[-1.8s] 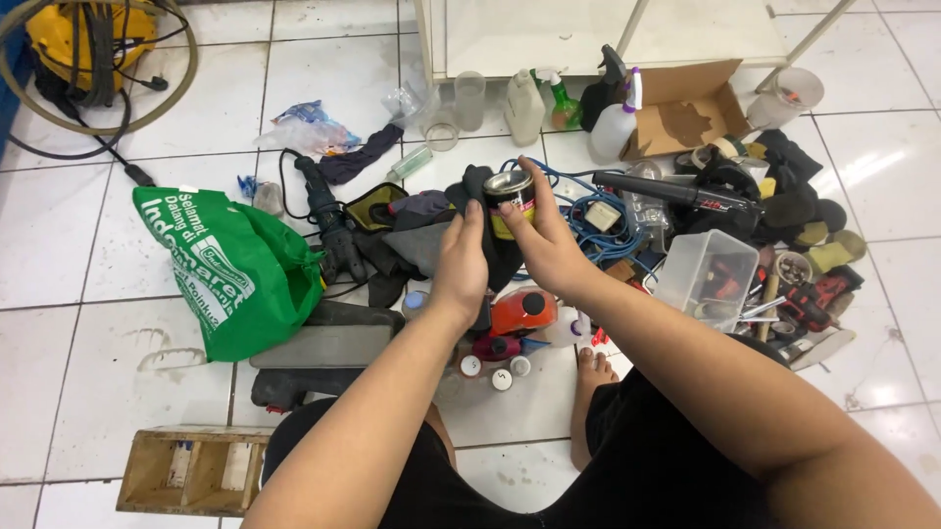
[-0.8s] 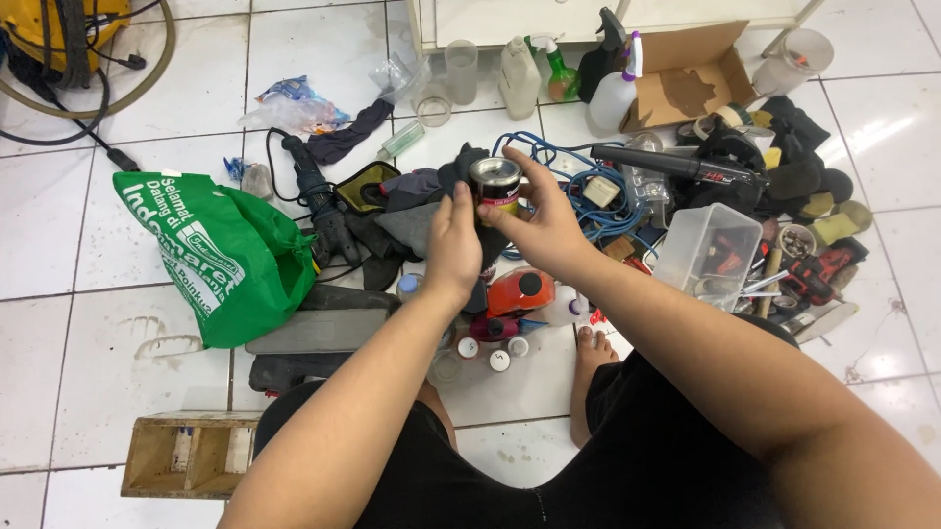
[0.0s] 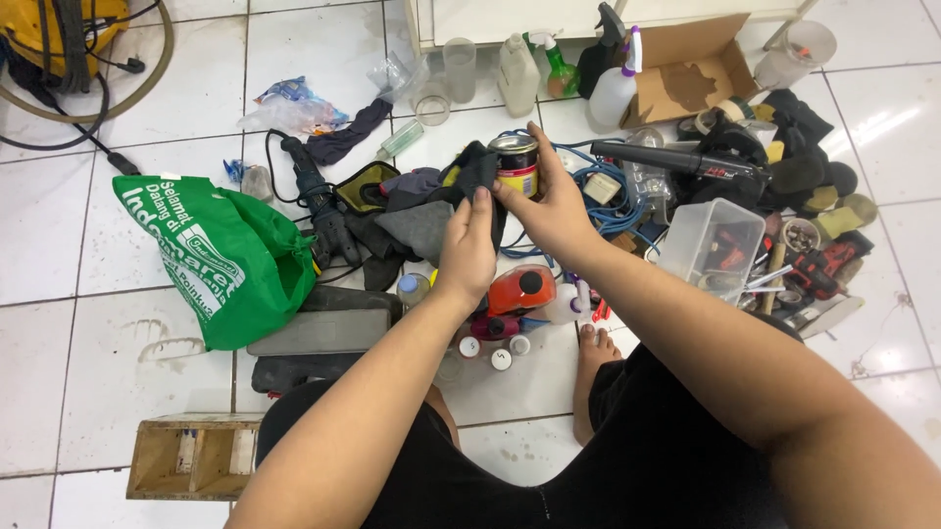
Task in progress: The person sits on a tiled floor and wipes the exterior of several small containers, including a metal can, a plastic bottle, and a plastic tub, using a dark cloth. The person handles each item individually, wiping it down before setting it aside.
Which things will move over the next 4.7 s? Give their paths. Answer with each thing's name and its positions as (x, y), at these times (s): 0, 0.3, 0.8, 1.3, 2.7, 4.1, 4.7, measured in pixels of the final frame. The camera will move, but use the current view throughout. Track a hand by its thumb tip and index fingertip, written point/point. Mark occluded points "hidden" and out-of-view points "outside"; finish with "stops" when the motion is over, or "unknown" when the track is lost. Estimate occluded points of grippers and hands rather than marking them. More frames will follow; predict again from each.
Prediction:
small metal can with yellow and black label: (515, 163) (496, 177) (493, 193) (508, 175) (515, 176) (519, 187) (516, 203)
dark wiping cloth: (479, 179) (476, 211) (479, 219) (497, 221) (500, 229) (494, 225) (495, 233)
left hand: (483, 185)/(497, 181) (468, 168)/(460, 181) (462, 177)/(478, 176) (483, 191)/(476, 200) (480, 188)/(474, 194) (506, 174)/(496, 188) (497, 186)/(499, 154)
right hand: (496, 189)/(528, 127) (491, 192)/(494, 136) (480, 207)/(504, 146) (500, 194)/(517, 137) (487, 205)/(511, 151) (508, 214)/(504, 158) (507, 229)/(508, 177)

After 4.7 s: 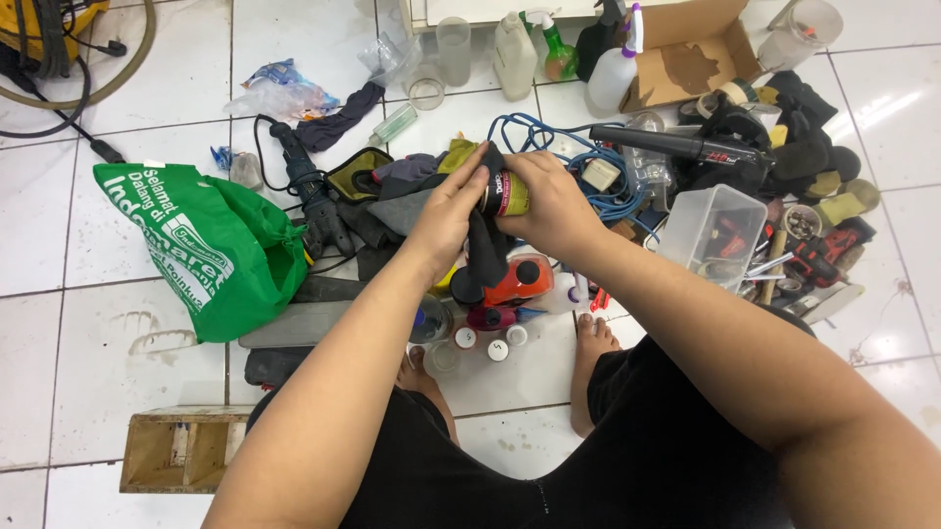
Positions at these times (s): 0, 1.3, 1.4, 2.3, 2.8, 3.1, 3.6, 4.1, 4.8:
small metal can with yellow and black label: (509, 193) (527, 192) (528, 192) (484, 191) (524, 180) (524, 181) stops
dark wiping cloth: (487, 223) (501, 195) (499, 203) (487, 238) (494, 197) (497, 205) (494, 217) stops
left hand: (488, 174)/(491, 141) (508, 188)/(481, 152) (499, 184)/(479, 154) (455, 162)/(487, 181) (513, 185)/(505, 197) (530, 216)/(507, 174) (518, 231)/(507, 185) (518, 224)/(508, 183) (529, 221)/(512, 187)
right hand: (500, 219)/(501, 165) (500, 208)/(502, 153) (490, 208)/(502, 153) (479, 197)/(484, 162) (521, 144)/(518, 156) (517, 153)/(505, 168) (513, 166)/(508, 181) (519, 156)/(507, 175) (527, 161)/(516, 180)

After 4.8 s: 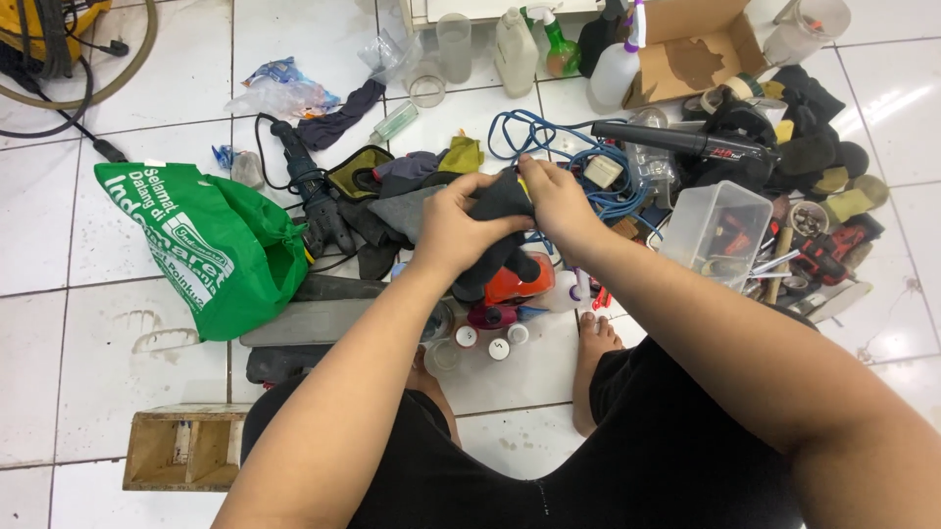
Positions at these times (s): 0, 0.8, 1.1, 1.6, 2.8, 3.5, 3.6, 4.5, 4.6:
small metal can with yellow and black label: (523, 187) (518, 191) (522, 213) (537, 282) (537, 340) stops
dark wiping cloth: (497, 216) (479, 230) (476, 241) (493, 309) (480, 385) (527, 309) (522, 287) (441, 219) (430, 206)
left hand: (530, 220)/(512, 185) (507, 182)/(494, 180) (509, 199)/(493, 199) (507, 252)/(500, 255) (515, 365)/(498, 355) (535, 270)/(530, 268) (524, 245)/(521, 251) (443, 189)/(432, 187) (427, 193)/(416, 192)
right hand: (528, 159)/(517, 178) (515, 146)/(501, 173) (526, 172)/(509, 186) (535, 276)/(541, 249) (541, 358)/(535, 329) (556, 285)/(545, 298) (537, 258)/(533, 260) (448, 201)/(453, 192) (442, 189)/(446, 190)

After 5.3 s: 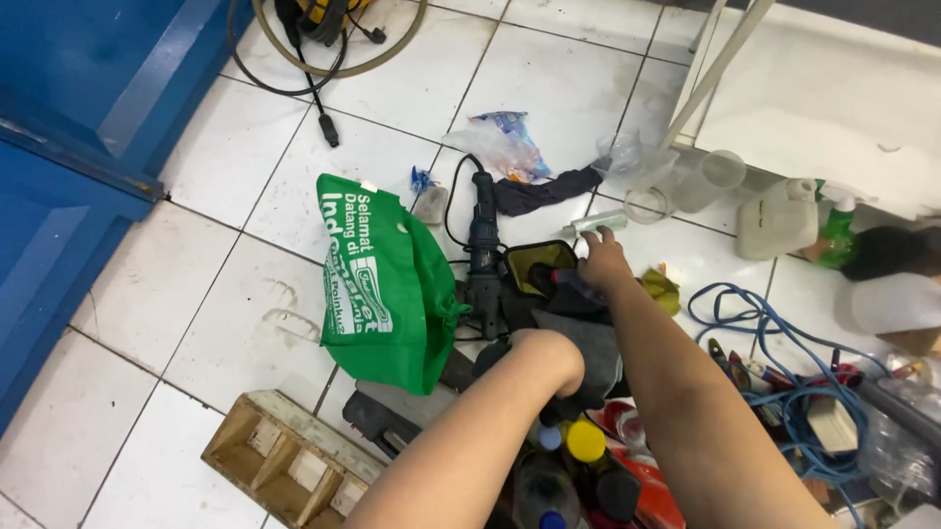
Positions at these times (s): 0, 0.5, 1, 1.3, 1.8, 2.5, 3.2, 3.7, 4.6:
dark wiping cloth: (497, 367) (561, 382) (561, 387) (587, 360) (614, 309) (734, 447) (736, 476) (741, 438) (767, 461)
small clear greenish plastic bottle with nozzle: (600, 222) (600, 222) (618, 226) (603, 230) (648, 288) (802, 485) (827, 476) (839, 481) (870, 491)
left hand: (553, 384)/(555, 367) (554, 377)/(551, 361) (561, 372)/(550, 365) (572, 350)/(569, 346) (605, 322)/(593, 304) (751, 436)/(786, 435) (733, 422)/(797, 441) (761, 452)/(755, 439) (812, 526)/(771, 439)
right hand: (585, 259)/(585, 235) (585, 252)/(565, 222) (585, 248)/(577, 244) (588, 243)/(587, 230) (618, 290)/(621, 263) (815, 424)/(789, 388) (862, 437)/(792, 418) (860, 433)/(797, 427) (933, 451)/(845, 422)

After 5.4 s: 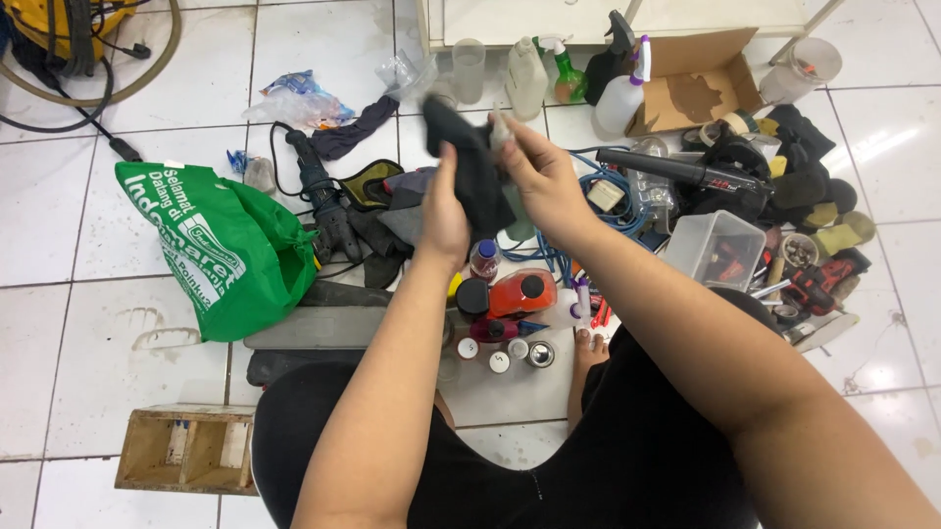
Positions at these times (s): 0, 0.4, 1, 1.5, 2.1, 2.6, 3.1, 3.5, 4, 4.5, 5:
dark wiping cloth: (473, 169) (465, 167) (450, 155) (468, 148) (473, 175) (467, 182) (511, 275) (547, 337) (556, 354) (549, 361) (553, 368)
small clear greenish plastic bottle with nozzle: (510, 179) (507, 183) (502, 187) (490, 164) (516, 207) (511, 222) (564, 289) (595, 324) (596, 342) (593, 346) (587, 355)
left hand: (460, 140)/(482, 150) (497, 158)/(491, 171) (457, 158)/(461, 156) (486, 161)/(497, 166) (492, 159)/(487, 170) (489, 174)/(486, 180) (526, 257)/(523, 259) (562, 308)/(558, 309) (566, 330)/(561, 336) (556, 337)/(551, 337) (559, 345)/(550, 343)
right hand: (500, 140)/(488, 121) (499, 170)/(483, 119) (513, 167)/(495, 144) (497, 167)/(503, 156) (498, 166)/(494, 172) (498, 196)/(500, 185) (544, 273)/(561, 255) (569, 315)/(585, 296) (575, 337)/(586, 323) (571, 346)/(584, 335) (571, 356)/(579, 344)

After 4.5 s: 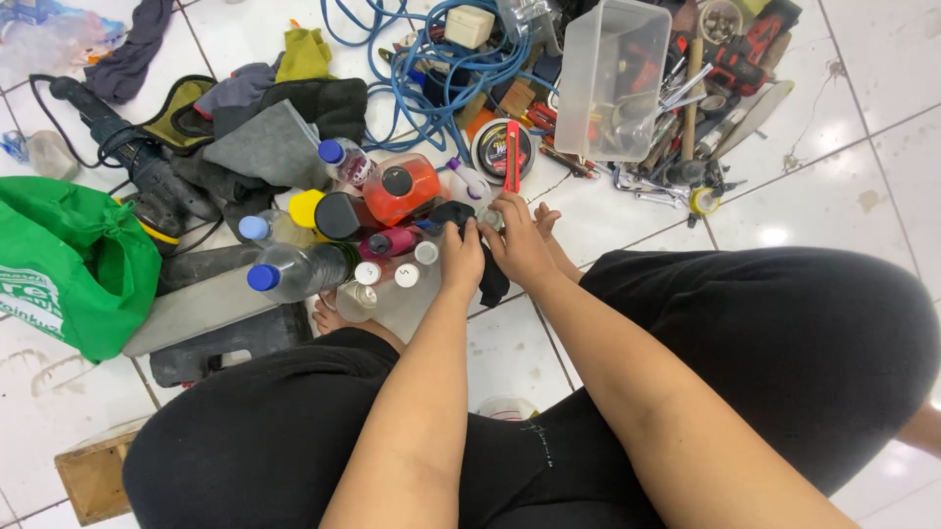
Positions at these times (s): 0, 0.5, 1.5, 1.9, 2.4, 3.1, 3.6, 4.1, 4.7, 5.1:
dark wiping cloth: (470, 247) (479, 252) (455, 261) (366, 229) (344, 197) (364, 189) (358, 181) (370, 171) (375, 189) (405, 176)
small clear greenish plastic bottle with nozzle: (491, 220) (499, 230) hidden hidden hidden (466, 245) stops
left hand: (467, 219)/(467, 220) (475, 226)/(469, 227) (447, 219)/(443, 214) (382, 202)/(366, 183) (329, 184)/(331, 179) (333, 171)/(334, 172) (387, 209)/(324, 156) (340, 179)/(346, 168) (377, 213)/(331, 154) (368, 188)/(361, 164)
right hand: (483, 224)/(493, 207) (494, 233)/(498, 217) (459, 218)/(455, 215) (359, 178)/(365, 184) (343, 138)/(342, 149) (339, 148)/(343, 145) (344, 121)/(347, 125) (351, 139)/(390, 69) (363, 148)/(407, 175) (347, 114)/(387, 132)

